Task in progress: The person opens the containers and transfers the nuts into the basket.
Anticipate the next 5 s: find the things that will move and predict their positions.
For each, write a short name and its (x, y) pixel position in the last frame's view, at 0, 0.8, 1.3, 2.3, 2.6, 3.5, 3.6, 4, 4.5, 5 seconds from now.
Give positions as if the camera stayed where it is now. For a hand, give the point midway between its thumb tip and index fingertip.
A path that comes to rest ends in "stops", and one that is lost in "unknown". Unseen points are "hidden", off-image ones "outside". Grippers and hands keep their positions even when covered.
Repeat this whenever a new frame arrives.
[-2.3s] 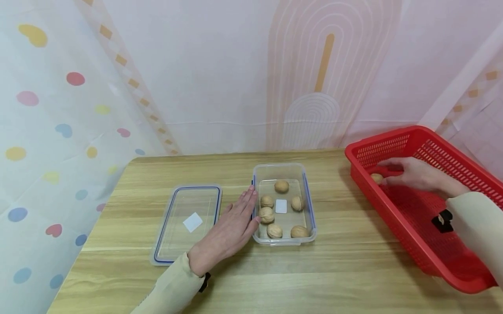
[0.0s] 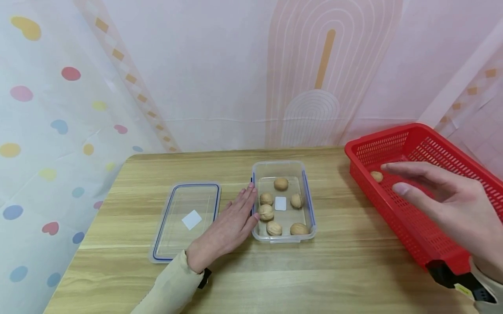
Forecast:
right hand: (375, 177) (315, 185) (285, 182) (266, 178) (265, 180) (269, 187) (269, 187) (266, 185) (267, 182) (271, 185)

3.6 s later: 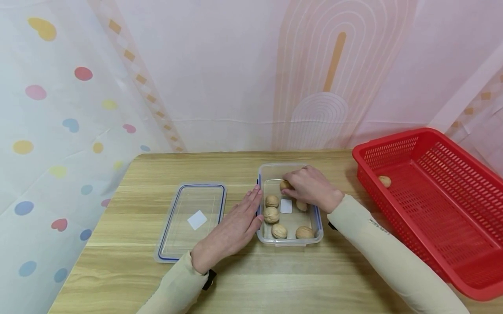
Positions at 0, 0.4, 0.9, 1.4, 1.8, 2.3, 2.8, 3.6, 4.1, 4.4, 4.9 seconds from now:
light brown walnut: (285, 186) (286, 185) (287, 183) (292, 186) (296, 188) (304, 191) (316, 190) (343, 206) (378, 212) (401, 215) (433, 202)
right hand: (275, 189) (272, 186) (273, 184) (277, 187) (281, 189) (290, 192) (299, 192) (326, 205) (362, 212) (386, 215) (415, 200)

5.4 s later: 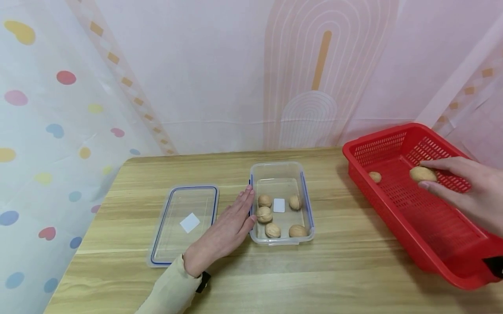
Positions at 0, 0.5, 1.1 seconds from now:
light brown walnut: (423, 175) (413, 164) (402, 160)
right hand: (407, 175) (401, 164) (389, 160)

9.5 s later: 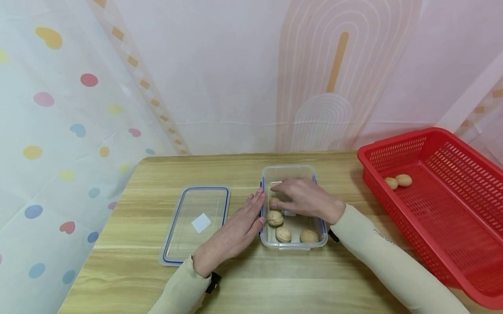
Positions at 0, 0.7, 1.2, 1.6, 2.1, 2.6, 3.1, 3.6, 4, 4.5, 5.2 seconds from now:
light brown walnut: (274, 203) (275, 204) (276, 203) (278, 202) (286, 203) (296, 203) (311, 202) (331, 205) (352, 209) (387, 213) hidden
right hand: (260, 197) (259, 202) (260, 202) (262, 201) (272, 203) (283, 204) (298, 204) (318, 205) (339, 211) (372, 216) unknown

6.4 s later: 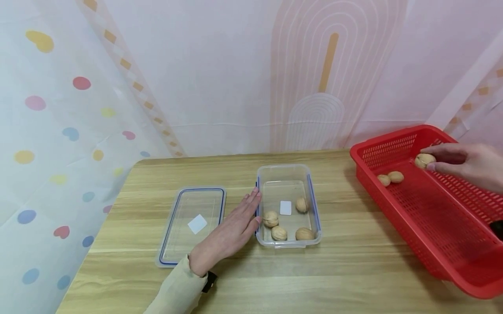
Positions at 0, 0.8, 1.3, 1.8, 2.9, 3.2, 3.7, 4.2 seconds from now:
light brown walnut: (425, 161) (418, 166) (415, 173) (412, 180) stops
right hand: (409, 158) (404, 165) (401, 172) (396, 178) (398, 177) (403, 173) (419, 164) (422, 159)

